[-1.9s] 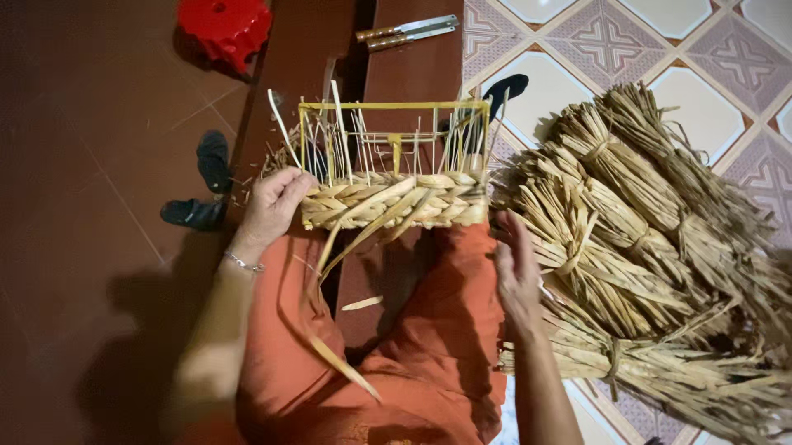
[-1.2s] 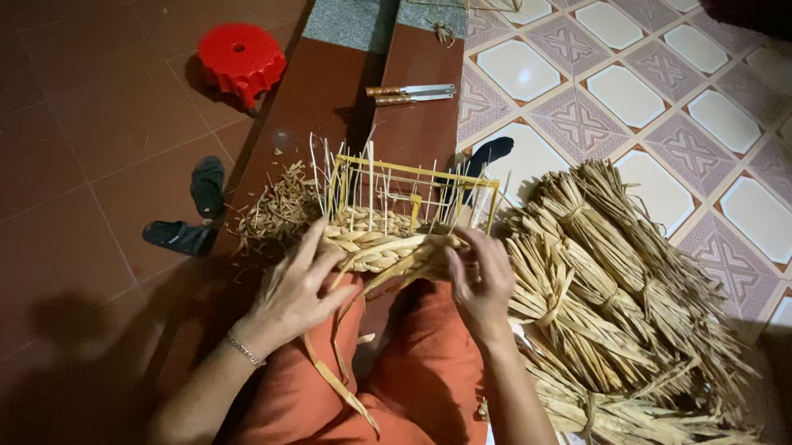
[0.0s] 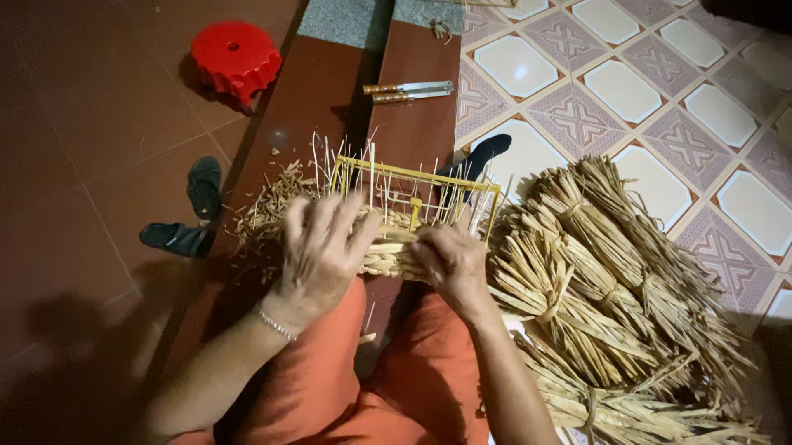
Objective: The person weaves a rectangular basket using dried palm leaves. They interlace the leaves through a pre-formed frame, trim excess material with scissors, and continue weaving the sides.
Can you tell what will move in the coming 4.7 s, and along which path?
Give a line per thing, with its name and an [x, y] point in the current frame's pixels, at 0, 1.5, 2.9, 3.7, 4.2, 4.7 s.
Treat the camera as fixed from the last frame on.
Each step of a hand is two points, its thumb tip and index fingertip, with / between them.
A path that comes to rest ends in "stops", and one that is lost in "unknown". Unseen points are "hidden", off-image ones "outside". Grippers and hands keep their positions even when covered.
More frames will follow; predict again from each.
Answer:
woven basket on yellow wire frame: [411, 225] [405, 232] [351, 220] [349, 213] [413, 225] [424, 227]
dried palm leaf strip: hidden hidden hidden [428, 339] [355, 318] [283, 232]
left hand: [357, 238]/[370, 221] [358, 239]/[373, 220] [243, 222]/[250, 228] [231, 247]/[240, 225] [312, 294]/[323, 293] [390, 239]/[387, 236]
right hand: [413, 244]/[417, 235] [472, 245]/[472, 243] [494, 305]/[495, 301] [415, 334]/[419, 332] [366, 308]/[375, 296] [419, 259]/[418, 248]

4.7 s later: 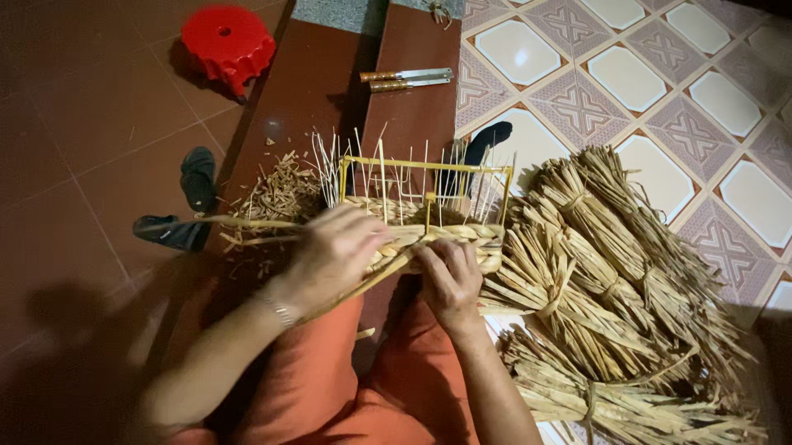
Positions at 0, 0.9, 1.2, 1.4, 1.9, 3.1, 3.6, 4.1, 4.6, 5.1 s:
woven basket on yellow wire frame: [423, 220] [423, 219] [421, 217] [418, 216] [423, 218] [427, 220] [425, 218] [427, 219] [421, 216] [396, 212]
dried palm leaf strip: [278, 226] [299, 240] [304, 242] [301, 248] [261, 279] [314, 235] [355, 164] [327, 179] hidden hidden
left hand: [389, 233]/[385, 230] [397, 220]/[394, 219] [397, 204]/[391, 216] [394, 221]/[388, 224] [378, 247]/[360, 198] [349, 255]/[346, 247] [380, 232]/[379, 230] [373, 244]/[383, 254] [350, 233]/[333, 233] [326, 243]/[320, 243]
right hand: [418, 253]/[417, 242] [424, 234]/[420, 224] [419, 242]/[417, 231] [431, 232]/[424, 220] [409, 233]/[408, 228] [402, 252]/[395, 222] [409, 231]/[413, 230] [399, 222]/[399, 218] [460, 230]/[456, 219] [492, 240]/[493, 227]

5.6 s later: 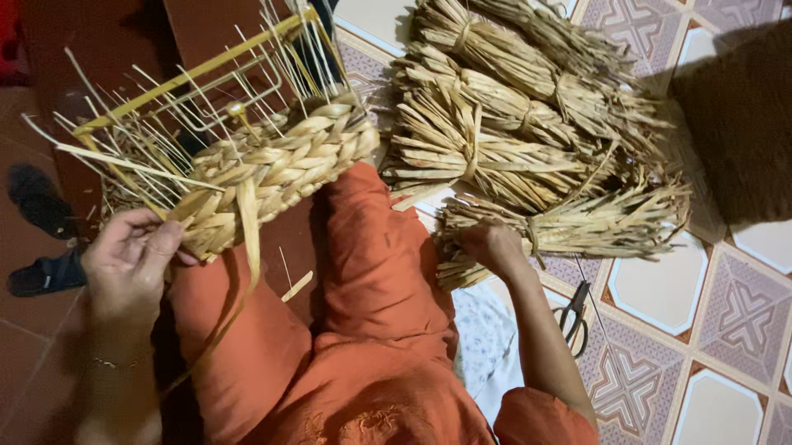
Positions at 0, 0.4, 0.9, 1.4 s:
woven basket on yellow wire frame: [241, 142] [229, 135] [233, 140] [287, 131]
dried palm leaf strip: hidden hidden [391, 277] [53, 359]
left hand: [174, 228]/[172, 220] [152, 234]/[136, 214] [283, 319]/[286, 289] outside
right hand: [465, 243]/[464, 233] [453, 255]/[454, 246] [305, 324]/[312, 310] [318, 168]/[305, 150]

